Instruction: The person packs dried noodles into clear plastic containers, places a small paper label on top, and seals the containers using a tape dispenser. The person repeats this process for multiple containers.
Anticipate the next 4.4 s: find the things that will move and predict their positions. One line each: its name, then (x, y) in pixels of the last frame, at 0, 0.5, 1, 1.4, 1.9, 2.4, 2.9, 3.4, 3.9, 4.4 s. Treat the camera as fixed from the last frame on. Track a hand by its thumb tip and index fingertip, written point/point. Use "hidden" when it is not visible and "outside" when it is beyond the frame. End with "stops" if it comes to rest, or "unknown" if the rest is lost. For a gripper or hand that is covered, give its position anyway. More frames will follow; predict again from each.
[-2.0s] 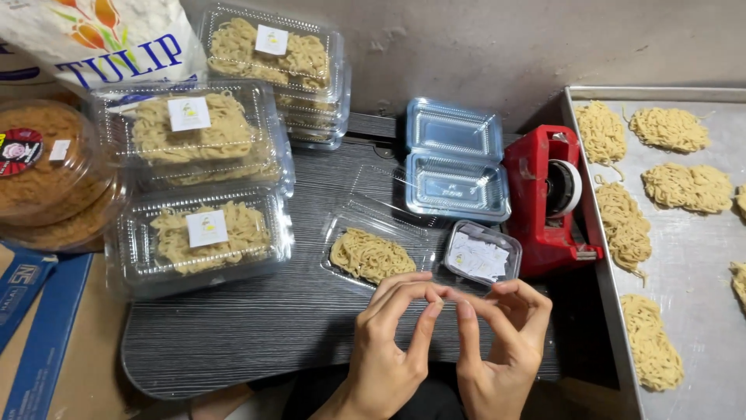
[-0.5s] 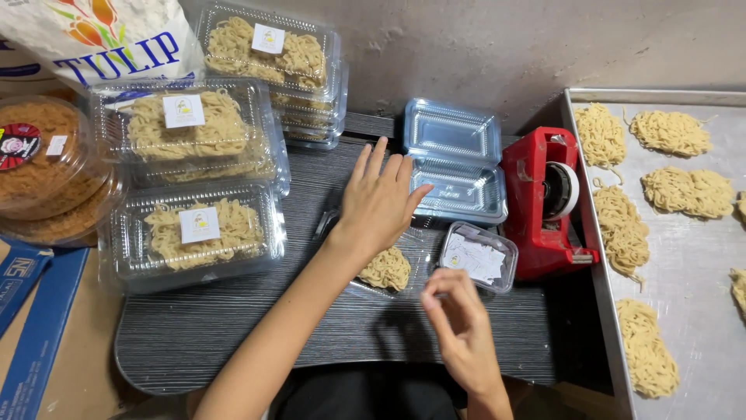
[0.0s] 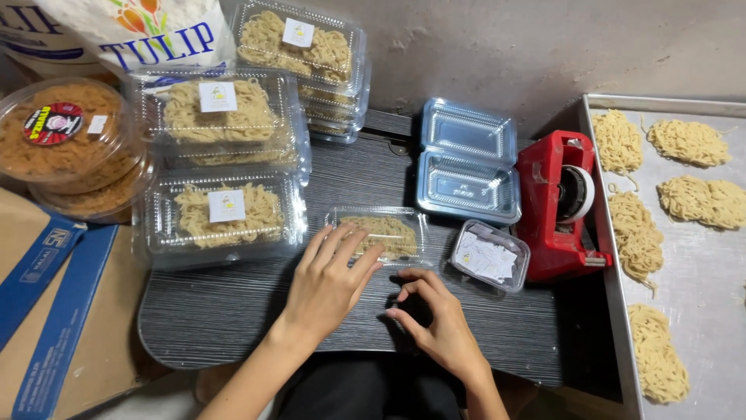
left hand: (375, 262)/(381, 244) (350, 271)/(365, 260) (352, 272)/(364, 263) (357, 269)/(370, 267) (364, 269)/(365, 269) (361, 270)/(367, 271) (360, 272)/(368, 272) (366, 272)/(380, 268) (527, 281)/(532, 276) (602, 254)/(598, 259)
right hand: (388, 309)/(400, 305) (380, 300)/(374, 279) (377, 295)/(372, 274) (375, 296)/(372, 274) (376, 300)/(372, 275) (382, 297)/(373, 280) (385, 296)/(375, 275) (414, 317)/(398, 289) (548, 323)/(545, 309) (553, 320)/(547, 310)

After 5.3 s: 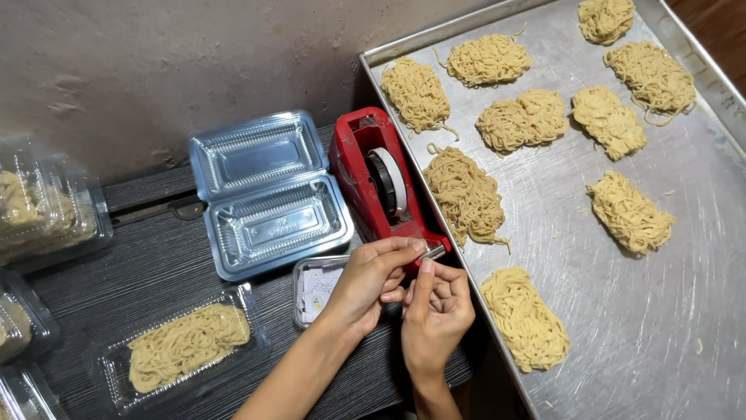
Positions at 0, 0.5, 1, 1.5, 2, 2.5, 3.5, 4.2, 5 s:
small clear plastic clamshell container of noodles: (186, 346) (186, 346) (186, 346) (186, 346) (186, 346) (186, 346) (186, 346) (187, 346) (174, 357)
left hand: (424, 249)/(425, 249) (429, 251)/(431, 255) (428, 247)/(431, 255) (428, 252)/(433, 259) (433, 254)/(391, 219) outside outside (263, 366)/(225, 302) (237, 386)/(228, 319)
right hand: (416, 270)/(421, 257) (419, 271)/(415, 270) (428, 269)/(420, 276) (432, 266)/(423, 274) (439, 345)/(428, 324) outside/(331, 401) outside (282, 386)/(279, 386) (262, 369)/(258, 372)

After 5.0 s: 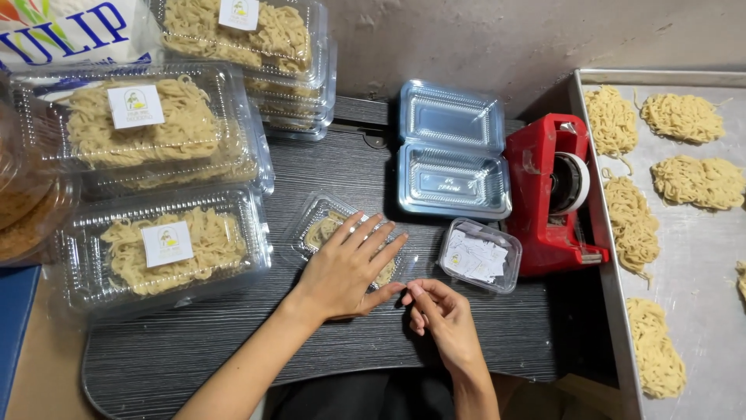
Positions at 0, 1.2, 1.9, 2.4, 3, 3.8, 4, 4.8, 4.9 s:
small clear plastic clamshell container of noodles: (350, 247) (351, 247) (352, 249) (351, 259) (364, 252) (361, 272) (363, 265) stops
left hand: (406, 289)/(405, 236) (406, 286)/(405, 235) (406, 289)/(404, 236) (401, 302)/(400, 263) (410, 297)/(398, 266) (400, 317)/(399, 267) (398, 321)/(399, 265) (391, 314)/(400, 263) (390, 314)/(400, 263)
right hand: (414, 288)/(403, 290) (417, 282)/(412, 287) (409, 280)/(400, 289) (382, 322)/(385, 336) (608, 252)/(612, 243) (594, 240)/(600, 249) (594, 239)/(600, 248) (618, 253)/(631, 248) (613, 255)/(624, 253)

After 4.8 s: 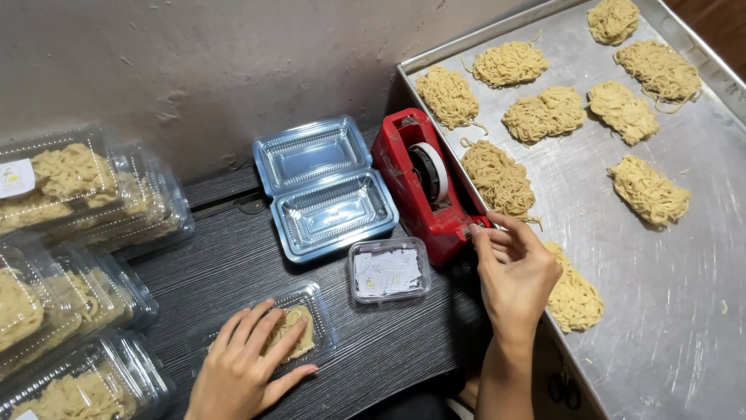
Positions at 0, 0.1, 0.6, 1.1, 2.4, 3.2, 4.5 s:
small clear plastic clamshell container of noodles: (266, 337) (266, 335) (267, 332) (273, 329) (275, 328) (215, 329) (199, 337)
left hand: (316, 370)/(303, 318) (316, 370)/(303, 319) (320, 368)/(304, 316) (322, 363)/(304, 315) (307, 353)/(301, 320) (315, 367)/(306, 340) (269, 337)/(266, 304)
right hand: (477, 225)/(488, 214) (475, 227)/(485, 221) (480, 235)/(490, 235) (476, 240)/(485, 239) (468, 244)/(463, 246) (322, 354)/(316, 356) (316, 350)/(318, 353)

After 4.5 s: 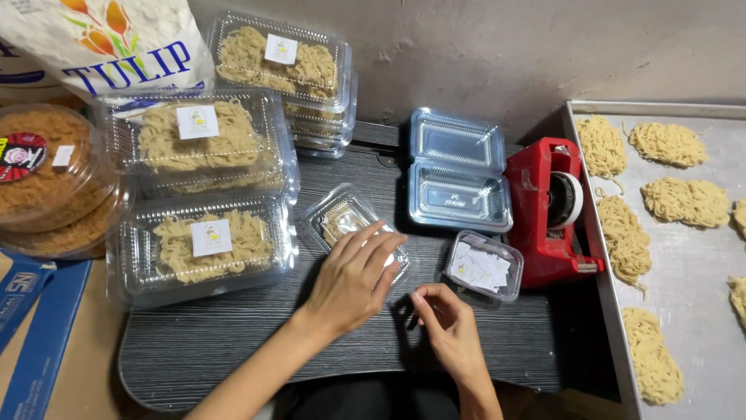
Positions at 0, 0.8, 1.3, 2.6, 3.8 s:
small clear plastic clamshell container of noodles: (356, 236) (356, 239) (356, 238) (356, 254) (379, 268)
left hand: (399, 265)/(404, 239) (394, 276)/(406, 248) (402, 281)/(405, 251) (366, 292)/(383, 301) (382, 313)/(388, 314)
right hand: (415, 298)/(413, 302) (404, 290)/(401, 302) (401, 289)/(399, 302) (365, 345)/(363, 359) (464, 278)/(474, 272)

